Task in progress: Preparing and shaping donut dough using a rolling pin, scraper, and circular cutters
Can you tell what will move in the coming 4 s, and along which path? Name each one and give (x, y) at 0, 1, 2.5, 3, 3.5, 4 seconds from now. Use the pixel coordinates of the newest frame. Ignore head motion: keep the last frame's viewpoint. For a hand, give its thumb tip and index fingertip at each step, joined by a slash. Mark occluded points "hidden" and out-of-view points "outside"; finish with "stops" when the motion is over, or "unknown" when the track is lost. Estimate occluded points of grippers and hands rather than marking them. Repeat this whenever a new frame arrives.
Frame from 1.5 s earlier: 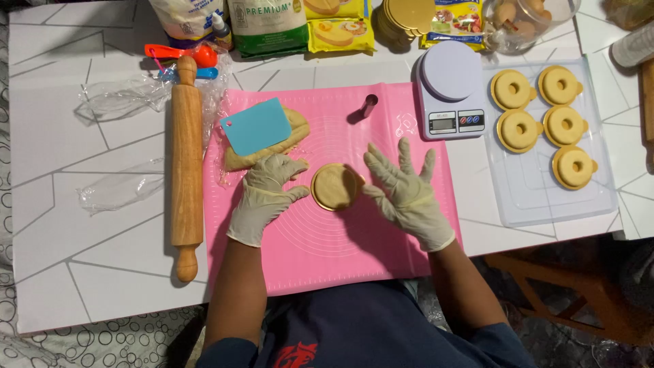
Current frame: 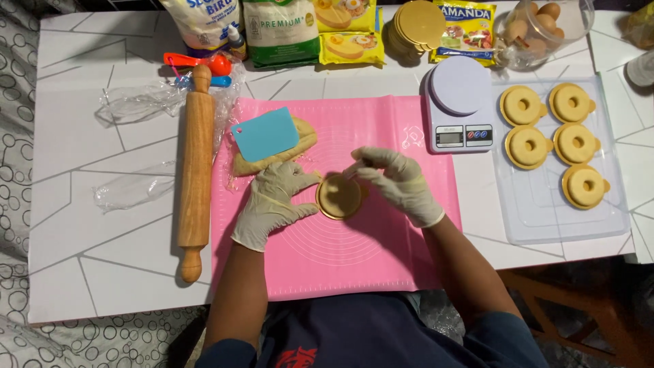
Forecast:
small metal cylindrical cutter: (353, 170) (339, 192) (339, 192) (338, 192) (341, 191) hidden
right hand: (356, 172)/(354, 151) (347, 197)/(336, 181) (340, 202)/(332, 178) (338, 187)/(341, 200) (346, 188)/(338, 175) (334, 193)/(338, 190)

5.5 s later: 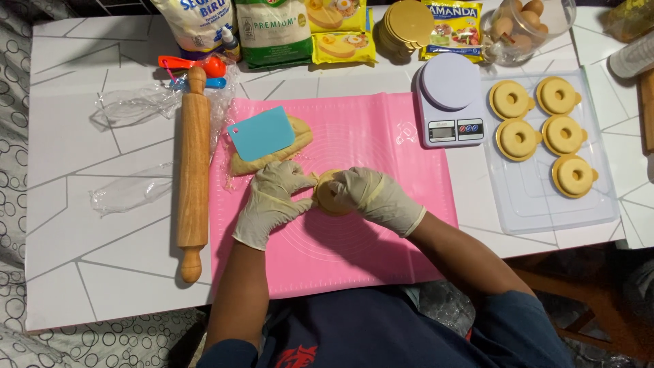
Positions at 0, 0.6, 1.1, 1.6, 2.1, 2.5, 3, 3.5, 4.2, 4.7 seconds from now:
small metal cylindrical cutter: (337, 188) (337, 188) (338, 188) (336, 190) (338, 188) (340, 189) (336, 190) (336, 191) (350, 176) (353, 145)
left hand: (314, 204)/(311, 186) (316, 203)/(312, 186) (314, 203)/(315, 186) (314, 202)/(315, 185) (314, 202)/(315, 184) (313, 203)/(315, 185) (312, 200)/(314, 184) (313, 200)/(315, 184) (316, 199)/(313, 183) (309, 186)/(310, 169)
right hand: (335, 171)/(342, 189) (334, 197)/(345, 189) (330, 197)/(340, 181) (326, 208)/(321, 186) (334, 199)/(343, 187) (341, 202)/(328, 172) (331, 197)/(335, 195) (339, 192)/(324, 180) (354, 172)/(347, 153) (365, 137)/(359, 126)

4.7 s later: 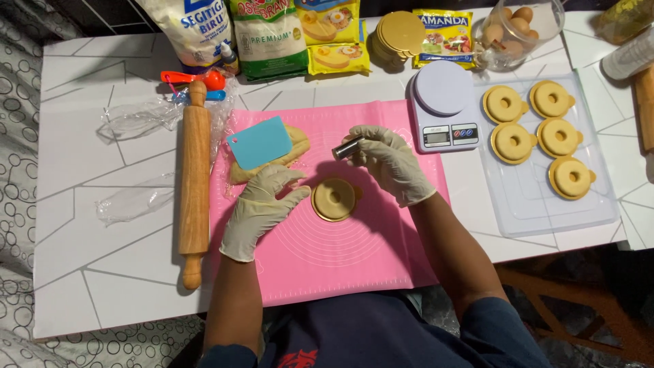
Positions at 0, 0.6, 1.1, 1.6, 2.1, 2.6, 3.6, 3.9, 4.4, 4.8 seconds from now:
small metal cylindrical cutter: (346, 149) (324, 145) (333, 161) (336, 166) (330, 162) (387, 137) (402, 132) (406, 129) stops
left hand: (305, 190)/(306, 174) (324, 154)/(316, 137) (330, 169)/(326, 148) (329, 179)/(327, 159) (308, 172)/(313, 153) (288, 175)/(290, 162) (275, 177)/(267, 182) (274, 187)/(272, 170) (287, 195)/(286, 185) (313, 206)/(303, 203)
right hand: (357, 141)/(351, 131) (338, 146)/(342, 121) (387, 118)/(343, 105) (387, 119)/(340, 106) (332, 175)/(328, 143) (380, 140)/(379, 124) (397, 138)/(395, 119) (399, 138)/(403, 111) (402, 146)/(387, 139) (376, 194)/(367, 191)

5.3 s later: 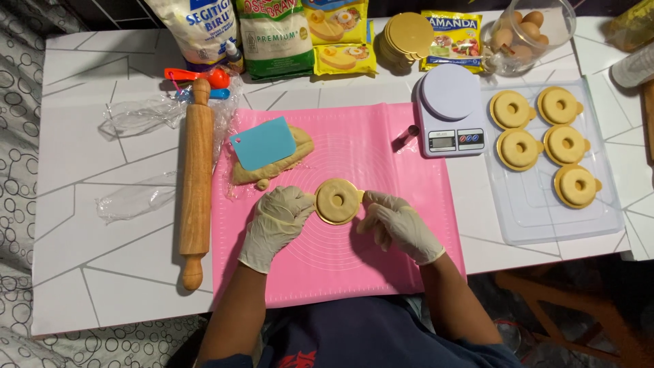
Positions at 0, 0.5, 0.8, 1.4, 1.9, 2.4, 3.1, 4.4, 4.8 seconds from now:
round donut dough on gold base: (337, 200) (339, 200) (339, 199) (337, 199) (337, 198) (342, 194) (343, 160) (346, 159) (350, 162)
left hand: (315, 207)/(300, 211) (313, 210)/(306, 215) (313, 209)/(305, 214) (314, 211)/(304, 215) (315, 212)/(306, 215) (318, 204)/(319, 201) (315, 164)/(319, 167) (327, 169)/(323, 174) (326, 169)/(326, 169)
right hand: (370, 210)/(359, 205) (371, 205)/(366, 199) (368, 206)/(361, 198) (373, 204)/(365, 193) (372, 191)/(371, 190) (368, 185)/(366, 183) (372, 155)/(368, 145) (374, 158)/(372, 145) (376, 160)/(372, 150)

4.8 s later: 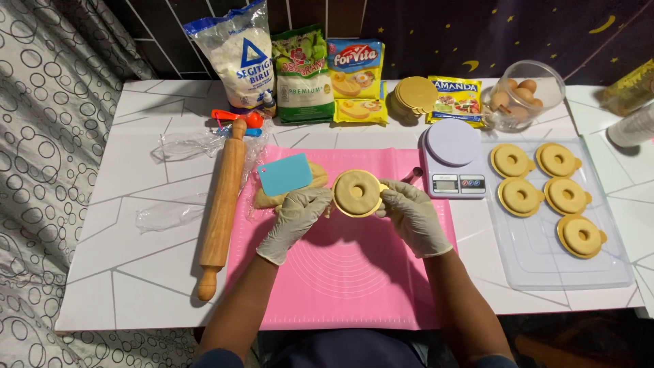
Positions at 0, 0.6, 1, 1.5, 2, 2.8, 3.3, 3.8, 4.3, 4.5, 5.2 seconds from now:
round donut dough on gold base: (358, 192) (463, 213) (530, 232) (534, 237) (534, 237) (529, 234) stops
left hand: (337, 198)/(337, 198) (325, 223)/(328, 218) (320, 227)/(323, 217) (320, 227)/(323, 217) (318, 228)/(321, 218) (315, 221)/(316, 218) (311, 218)/(313, 215) (276, 191)/(276, 187) (258, 192)/(259, 178) (267, 186)/(260, 180) (259, 199)/(259, 189)
right hand: (381, 192)/(378, 183) (491, 209)/(493, 201) (560, 233)/(566, 232) (562, 235)/(562, 233) (563, 234)/(564, 231) (438, 203)/(444, 180) (374, 217)/(373, 218) (460, 194)/(467, 186) (460, 196)/(466, 184) (373, 213)/(373, 193) (294, 185)/(292, 173)

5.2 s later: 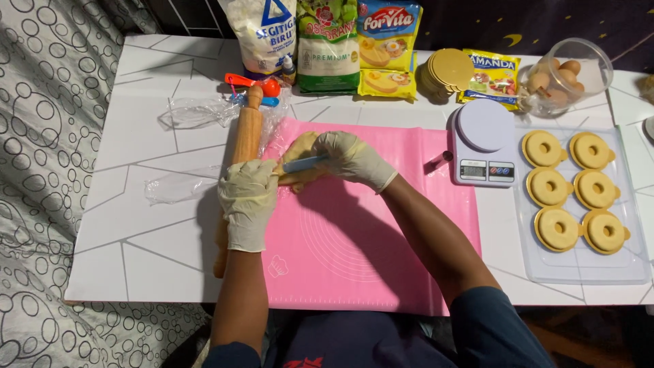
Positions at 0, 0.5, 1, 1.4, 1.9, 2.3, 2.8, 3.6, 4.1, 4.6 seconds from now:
blue plastic dough scraper: (304, 164) (305, 164) (300, 175) (318, 172) (295, 170) (283, 181) (291, 197) (320, 171) (304, 188) (325, 173)
left hand: (275, 176)/(274, 165) (274, 176)/(271, 160) (278, 175)/(271, 153) (284, 176)/(273, 149) (278, 177)/(261, 143) (280, 175)/(260, 137) (294, 177)/(263, 135) (293, 180)/(252, 135) (291, 180)/(257, 141) (286, 178)/(271, 157)
right hand: (312, 163)/(311, 150) (318, 166)/(313, 154) (325, 175)/(299, 160) (340, 206)/(332, 181) (314, 169)/(306, 165) (293, 178)/(297, 178) (301, 185)/(299, 192) (337, 175)/(326, 168) (319, 184)/(318, 185) (340, 172)/(331, 172)

